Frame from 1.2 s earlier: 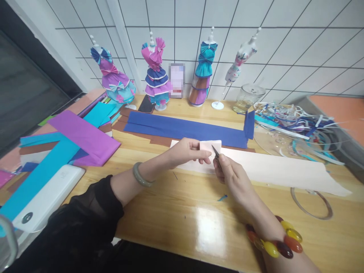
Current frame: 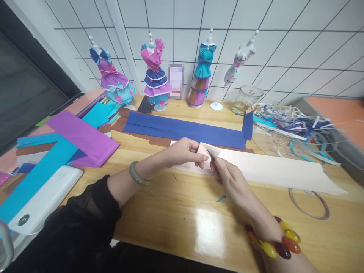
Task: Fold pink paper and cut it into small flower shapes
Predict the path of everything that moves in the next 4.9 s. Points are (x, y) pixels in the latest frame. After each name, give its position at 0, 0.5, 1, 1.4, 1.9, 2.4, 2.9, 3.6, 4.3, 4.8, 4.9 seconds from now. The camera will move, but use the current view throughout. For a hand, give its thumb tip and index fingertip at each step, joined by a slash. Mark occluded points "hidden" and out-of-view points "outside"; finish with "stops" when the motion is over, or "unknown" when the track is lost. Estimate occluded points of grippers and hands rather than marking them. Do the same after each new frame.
left hand: (210, 160)/(205, 164) (208, 153)/(205, 162) (209, 158)/(204, 163) (209, 158)/(203, 163) (208, 157)/(202, 164) (206, 149)/(204, 161) (207, 150)/(203, 141) (209, 156)/(206, 141) (208, 156)/(206, 142) (208, 154)/(206, 142) (208, 152)/(205, 140)

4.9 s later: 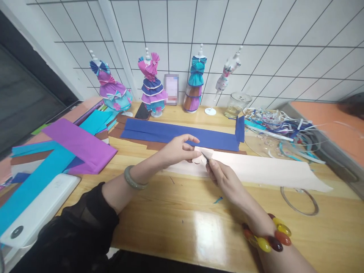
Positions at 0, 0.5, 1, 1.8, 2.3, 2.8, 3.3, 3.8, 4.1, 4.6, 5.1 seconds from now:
small folded pink paper: (202, 155) (203, 155) (203, 156) (203, 157) (203, 160) (203, 160) (204, 160) (205, 160) (205, 160) (207, 161) (209, 161)
black thread snips: (208, 161) (209, 160) (209, 160) (209, 160) (209, 160) (209, 159) (212, 159) (212, 160) (212, 160) (213, 160) (215, 160)
left hand: (203, 154)/(200, 144) (204, 155)/(198, 145) (206, 160)/(202, 150) (206, 159)/(202, 158) (209, 160)/(204, 160) (209, 159)/(204, 160) (210, 160)/(205, 160) (211, 160)/(205, 161) stops

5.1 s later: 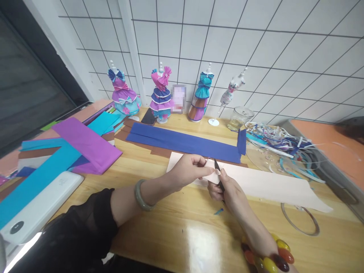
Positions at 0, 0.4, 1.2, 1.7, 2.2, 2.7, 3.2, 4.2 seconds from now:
left hand: (217, 171)/(209, 173) (217, 170)/(208, 173) (217, 169)/(211, 173) (219, 170)/(215, 169) (218, 169)/(210, 172) stops

